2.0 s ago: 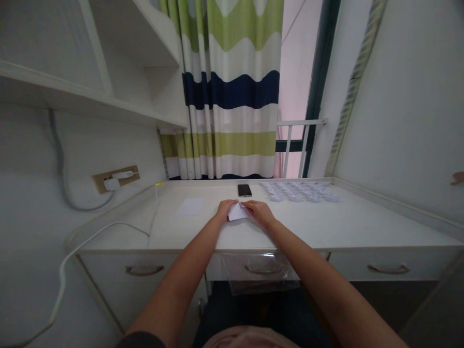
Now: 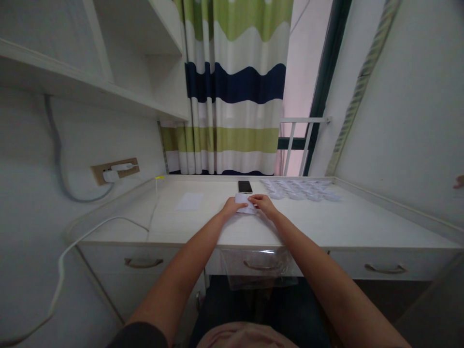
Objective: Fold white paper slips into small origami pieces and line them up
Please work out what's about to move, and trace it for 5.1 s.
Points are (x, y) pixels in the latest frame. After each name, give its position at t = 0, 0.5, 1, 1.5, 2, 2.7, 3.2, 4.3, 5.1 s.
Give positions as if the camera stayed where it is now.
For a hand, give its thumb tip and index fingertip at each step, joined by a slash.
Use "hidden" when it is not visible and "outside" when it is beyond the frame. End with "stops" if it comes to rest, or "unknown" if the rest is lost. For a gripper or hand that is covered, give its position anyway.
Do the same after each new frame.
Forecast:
left hand: (247, 206)/(246, 201) (248, 208)/(246, 203) (247, 205)/(245, 200) (246, 201)/(244, 197) (243, 197)/(240, 194) (247, 199)/(246, 198) (247, 200)/(249, 197) (247, 194)/(250, 199) (251, 204)/(250, 208)

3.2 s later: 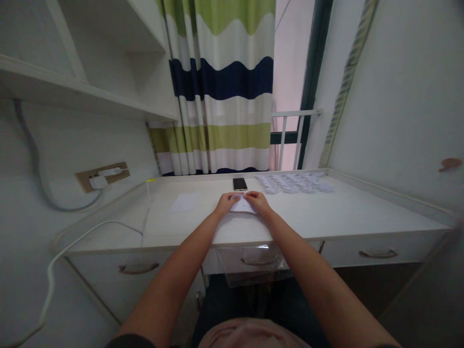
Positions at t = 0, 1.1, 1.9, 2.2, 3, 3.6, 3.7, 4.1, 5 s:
left hand: (242, 198)/(243, 194) (241, 192)/(244, 197) (246, 201)/(245, 205) (246, 203)/(243, 208) (245, 198)/(246, 207) (245, 203)/(244, 207) (245, 202)/(244, 207) (246, 206)/(243, 209) (246, 203)/(246, 209)

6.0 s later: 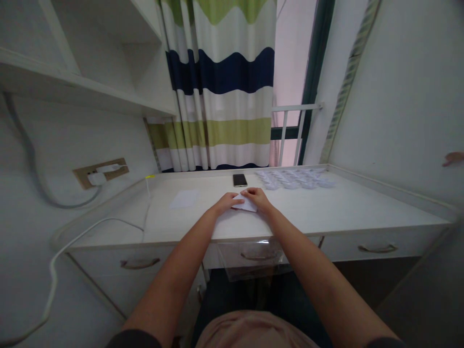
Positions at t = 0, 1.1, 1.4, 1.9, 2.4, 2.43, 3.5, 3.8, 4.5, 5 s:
folded white paper slip: (245, 203) (237, 197) (238, 197) (240, 197) stops
left hand: (246, 202)/(242, 203) (239, 193)/(237, 192) (241, 195)/(239, 194) (240, 192)/(240, 194) (240, 190)/(240, 192) (240, 190)/(240, 192) (242, 194)/(240, 194) (241, 193)/(240, 188) (241, 194)/(242, 190) (242, 197)/(239, 196)
right hand: (241, 192)/(243, 196) (241, 195)/(239, 193) (240, 193)/(241, 196) (242, 190)/(244, 196) (245, 186)/(246, 192) (245, 186)/(246, 192) (245, 191)/(244, 191) (245, 190)/(245, 188) (248, 188)/(249, 188) (240, 197)/(243, 192)

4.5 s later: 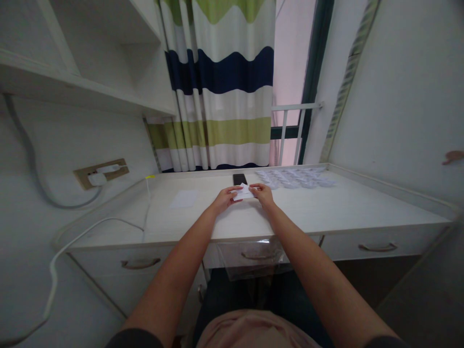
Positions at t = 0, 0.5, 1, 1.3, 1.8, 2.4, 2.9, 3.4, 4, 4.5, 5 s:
left hand: (241, 194)/(242, 190) (242, 197)/(239, 196) (237, 191)/(235, 187) (235, 189)/(235, 187) (230, 189)/(231, 189) (235, 192)/(235, 189) (235, 192)/(235, 188) (233, 191)/(233, 189) (239, 195)/(239, 195) (241, 195)/(240, 197) (237, 192)/(239, 195)
right hand: (248, 188)/(249, 188) (240, 197)/(243, 192) (246, 191)/(244, 187) (250, 190)/(249, 186) (250, 190)/(248, 188) (246, 193)/(245, 188) (247, 192)/(246, 189) (245, 191)/(245, 191) (244, 194)/(243, 195) (245, 195)/(245, 196) (245, 191)/(247, 191)

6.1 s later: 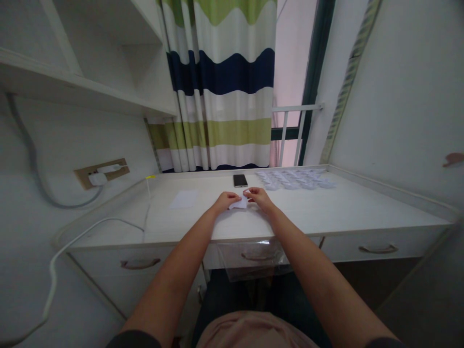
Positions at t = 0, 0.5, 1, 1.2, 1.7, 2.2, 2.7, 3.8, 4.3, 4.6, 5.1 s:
left hand: (243, 199)/(241, 202) (241, 196)/(238, 195) (244, 197)/(240, 191) (245, 198)/(240, 192) (244, 198)/(239, 192) (243, 197)/(238, 188) (244, 201)/(240, 191) (245, 203)/(244, 193) (241, 195)/(239, 190) stops

